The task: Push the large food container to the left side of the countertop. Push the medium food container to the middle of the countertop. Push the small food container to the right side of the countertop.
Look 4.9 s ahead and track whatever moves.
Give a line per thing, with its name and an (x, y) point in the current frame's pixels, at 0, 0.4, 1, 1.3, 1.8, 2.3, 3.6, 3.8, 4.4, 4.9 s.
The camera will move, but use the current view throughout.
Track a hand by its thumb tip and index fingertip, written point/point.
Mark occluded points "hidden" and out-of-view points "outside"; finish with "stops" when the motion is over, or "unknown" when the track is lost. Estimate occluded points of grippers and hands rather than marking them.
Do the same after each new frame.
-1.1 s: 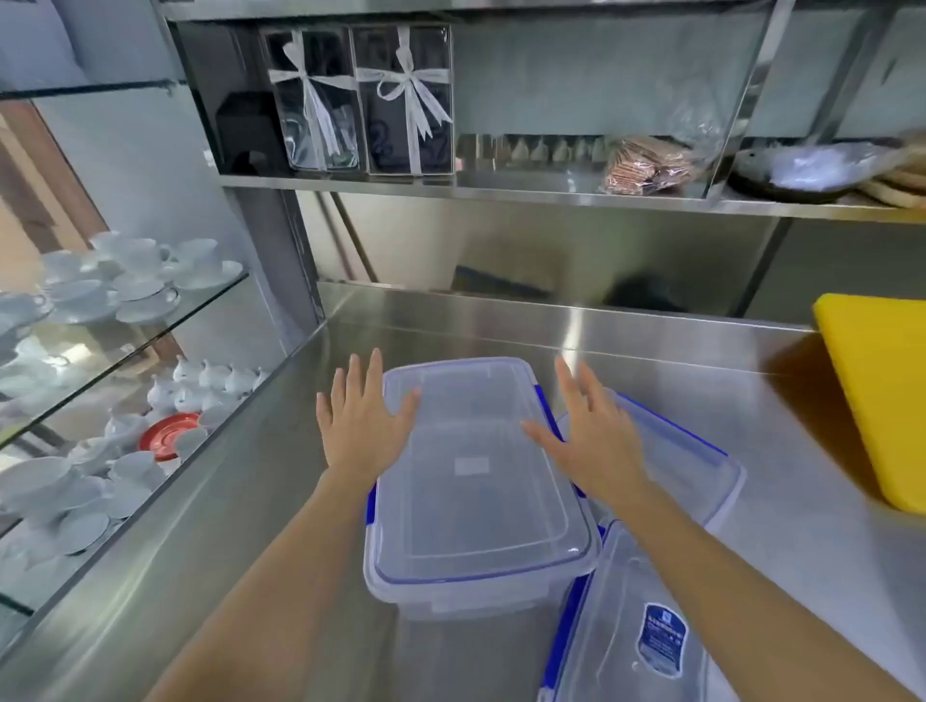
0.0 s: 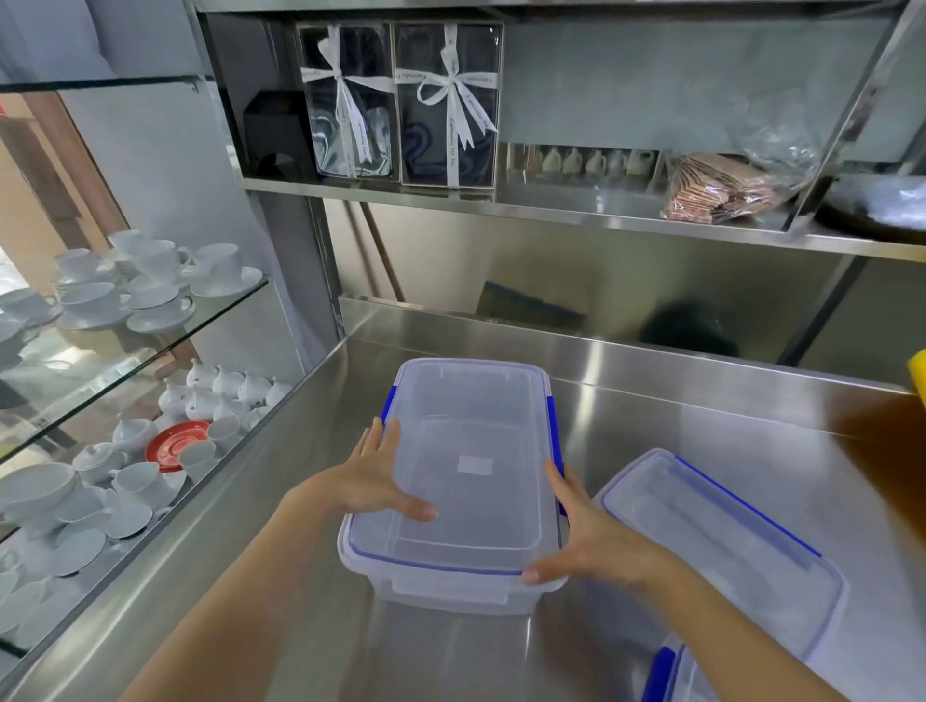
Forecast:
large clear container with blue clips: (463, 478) (447, 404) (445, 394) (425, 390) stops
plain clear container with blue clips: (722, 557) (722, 557) (722, 557) (722, 557) (701, 542) (664, 497) (603, 406) stops
clear container with blue label: (702, 686) (702, 686) (702, 686) (702, 686) (702, 686) (702, 686) (702, 686) (702, 686) outside (708, 648)
left hand: (437, 513)/(396, 414) (413, 417)/(396, 378) (417, 406)/(392, 373) (536, 419)/(515, 442) (698, 545)/(681, 557) (683, 488)/(599, 446) (595, 452)/(562, 409) (621, 490)/(585, 444) outside/(691, 673) (695, 698)/(630, 604)
right hand: (514, 579)/(539, 448) (468, 463)/(502, 383) (463, 438)/(490, 378) (571, 428)/(580, 408) (724, 518)/(751, 524) (690, 529)/(706, 476) (632, 457)/(647, 430) (652, 498)/(677, 464) (728, 686)/(734, 667) (813, 663)/(865, 666)

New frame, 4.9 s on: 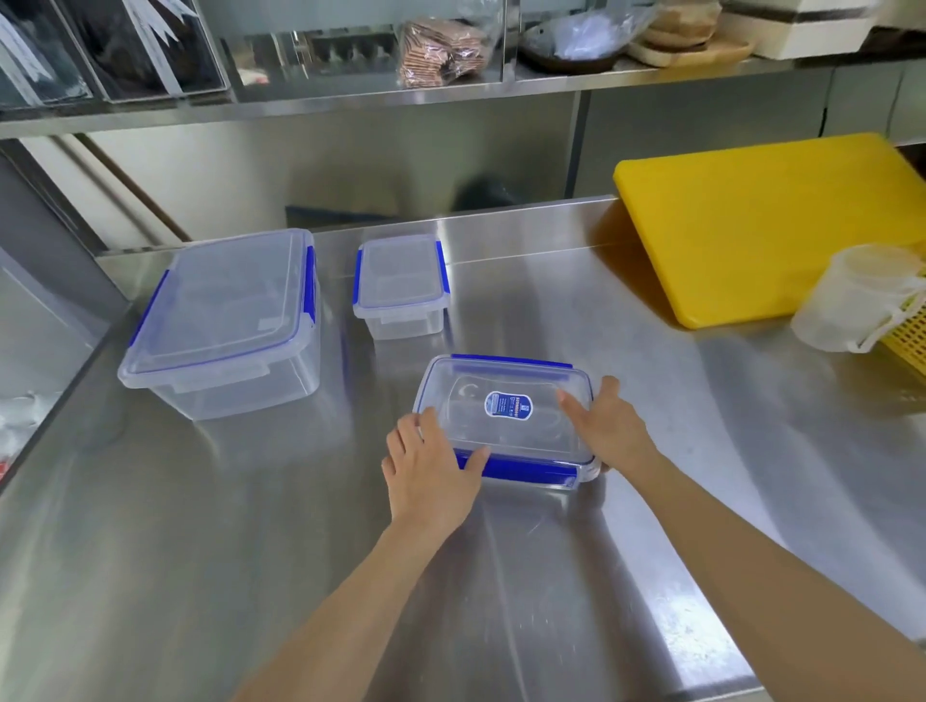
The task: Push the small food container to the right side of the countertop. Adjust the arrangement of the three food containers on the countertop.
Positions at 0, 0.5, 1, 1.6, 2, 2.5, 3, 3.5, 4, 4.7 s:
plain clear container with blue clips: (401, 282) (401, 282) (401, 282) (401, 282) (401, 282) (401, 282) (401, 282) (405, 280) (423, 278) (420, 262)
clear container with blue label: (506, 418) (518, 427) (533, 385) (521, 288) (509, 261) (521, 258) (582, 254) stops
left hand: (481, 441)/(430, 405) (475, 405)/(452, 410) (535, 462)/(513, 371) (517, 339)/(492, 303) (517, 318)/(480, 272) (505, 277)/(488, 273) (568, 268)/(545, 264) (381, 267)/(345, 264) (399, 289)/(375, 283) (216, 289)/(166, 287)
right hand: (557, 390)/(592, 381) (572, 447)/(607, 468) (564, 458)/(559, 356) (547, 329)/(551, 292) (530, 293)/(538, 265) (539, 271)/(547, 253) (607, 266)/(622, 251) (463, 272)/(480, 258) (439, 288)/(447, 262) (311, 299)/(345, 282)

